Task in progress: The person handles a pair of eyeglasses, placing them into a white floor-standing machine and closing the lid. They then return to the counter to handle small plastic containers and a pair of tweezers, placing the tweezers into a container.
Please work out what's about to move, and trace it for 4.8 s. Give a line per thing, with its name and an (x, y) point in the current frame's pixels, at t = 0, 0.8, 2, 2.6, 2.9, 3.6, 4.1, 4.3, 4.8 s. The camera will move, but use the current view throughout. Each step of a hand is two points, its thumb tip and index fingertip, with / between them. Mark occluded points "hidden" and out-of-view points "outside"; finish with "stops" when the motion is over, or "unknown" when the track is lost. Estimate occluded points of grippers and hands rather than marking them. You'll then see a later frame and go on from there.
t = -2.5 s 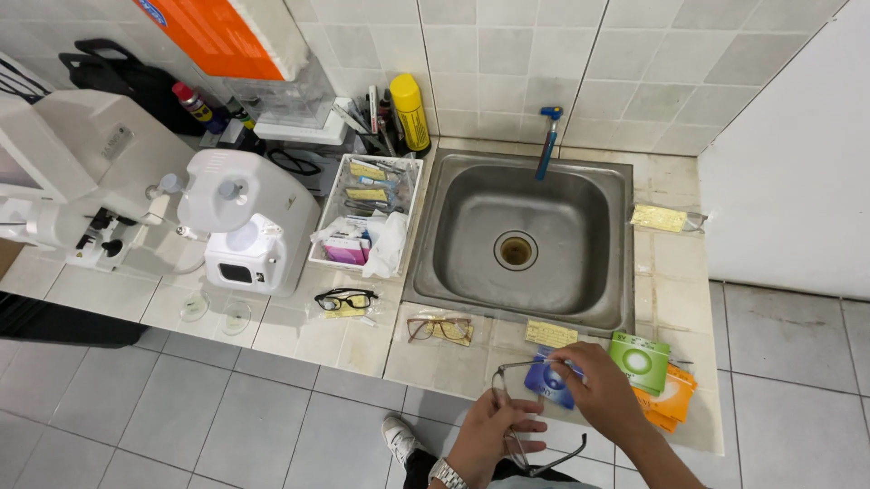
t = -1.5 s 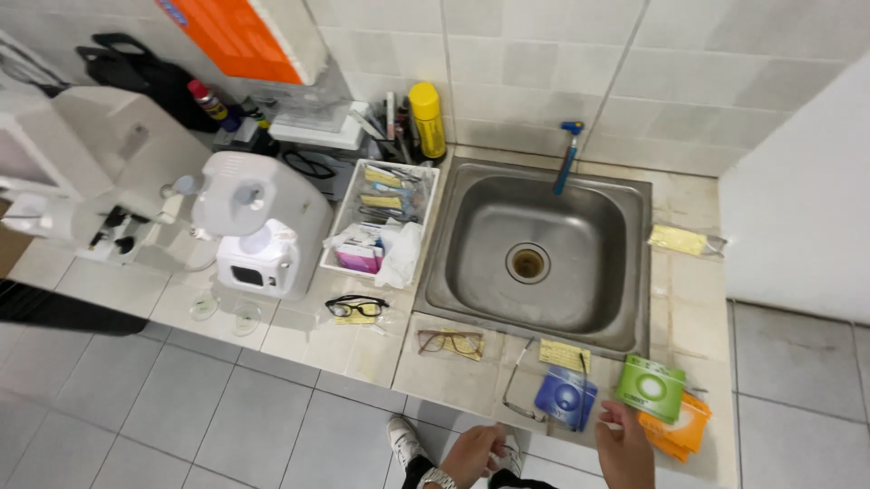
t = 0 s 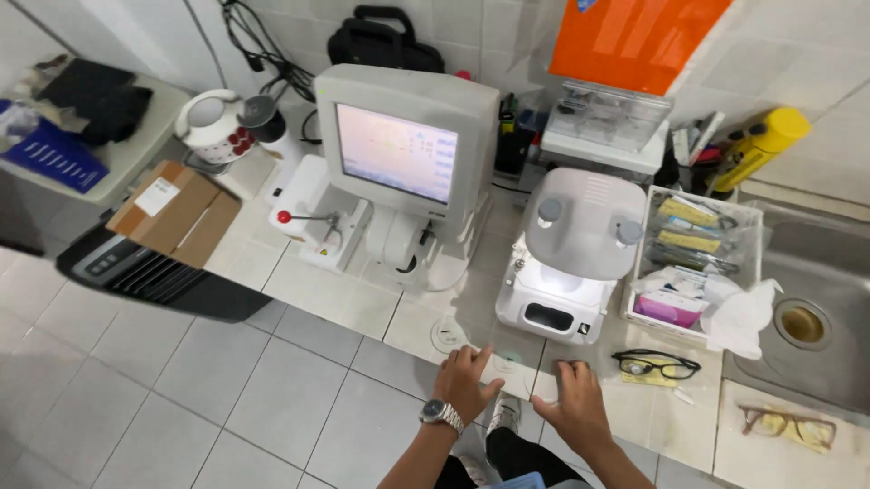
round clear lens blank: (542, 384) (548, 373) (553, 377) (556, 385) (553, 383) (606, 410) (606, 410) (611, 405) (554, 391)
small shaped lens with green label: (507, 363) (500, 432) (514, 366) stops
left hand: (501, 381)/(490, 345) (500, 434)/(506, 425) (511, 377)/(511, 354) (510, 377)/(510, 355) (512, 378)/(509, 354) (500, 439)/(495, 415) (547, 440)/(559, 441) (551, 445)/(564, 450) (527, 391)/(536, 400)
right hand: (534, 399)/(557, 365) (512, 436)/(506, 440) (535, 389)/(575, 376) (538, 393)/(578, 382) (532, 392)/(574, 378) (606, 453)/(615, 448) (641, 470)/(646, 469) (587, 412)/(637, 413) (542, 411)/(569, 369)

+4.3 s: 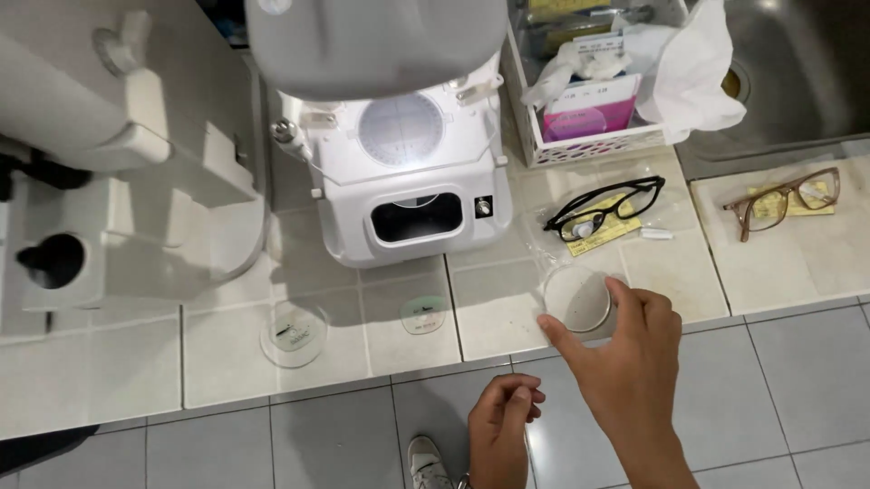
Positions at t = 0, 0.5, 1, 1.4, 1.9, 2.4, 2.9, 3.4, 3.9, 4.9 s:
round clear lens blank: (578, 299) (483, 333) (405, 324) (399, 318) (406, 308) (413, 310) (399, 136) (373, 138) (381, 142) (384, 144)
left hand: (520, 390)/(539, 385) (447, 348)/(469, 350) (392, 312)/(402, 290) (381, 306)/(380, 287) (300, 308)/(292, 288) (304, 309)/(298, 290) (361, 239)/(336, 183) (354, 190)/(360, 146) (357, 187)/(362, 141) (356, 192)/(356, 137)
right hand: (547, 322)/(608, 283) (485, 361)/(495, 277) (421, 364)/(461, 300) (424, 356)/(450, 291) (431, 348)/(443, 269) (428, 349)/(449, 280) (411, 184)/(495, 159) (498, 155)/(496, 111) (482, 158)/(462, 128) (481, 161)/(458, 122)

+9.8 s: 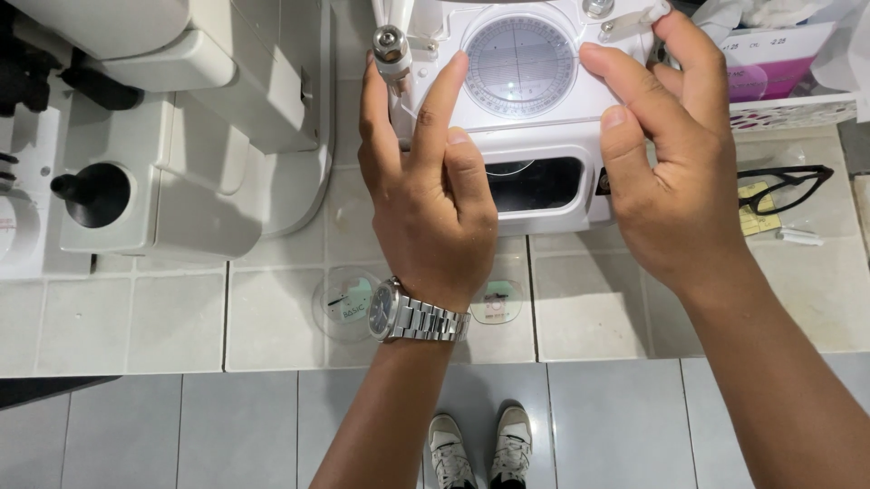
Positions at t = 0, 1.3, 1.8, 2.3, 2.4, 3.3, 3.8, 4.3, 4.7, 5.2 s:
round clear lens blank: (521, 65) (513, 59) (527, 82) stops
black eyeglasses: (775, 190) (775, 190) (775, 190) (775, 190) (775, 190) (775, 190) (791, 213) (800, 265) (695, 316) outside
left hand: (445, 145)/(459, 68) (439, 143)/(449, 66) outside (398, 448)/(370, 417) (392, 415)/(351, 369) unknown

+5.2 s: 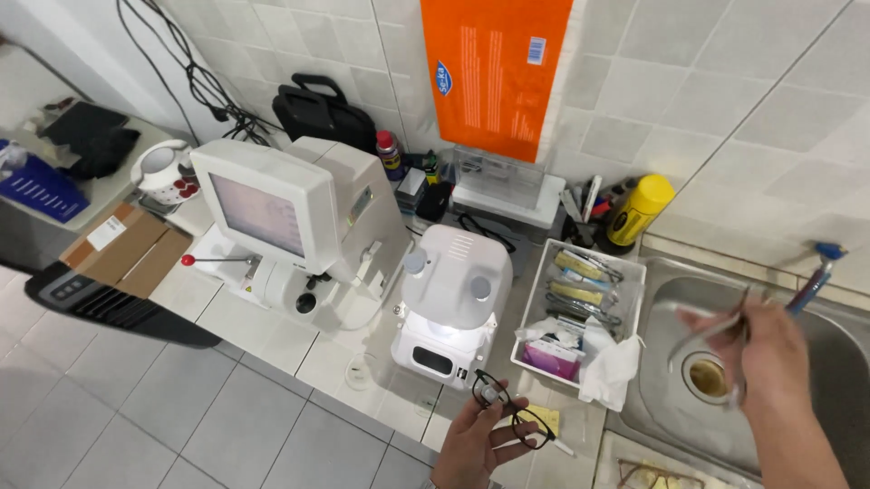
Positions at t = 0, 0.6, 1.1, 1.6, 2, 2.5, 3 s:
black eyeglasses: (511, 410) (477, 474) outside outside outside outside outside
metal tweezer-like pliers: (720, 346) outside outside outside outside outside outside
left hand: (497, 404)/(507, 388) (471, 456)/(490, 453) outside outside outside outside outside
right hand: (749, 302)/(727, 325) outside/(621, 482) outside outside outside outside outside

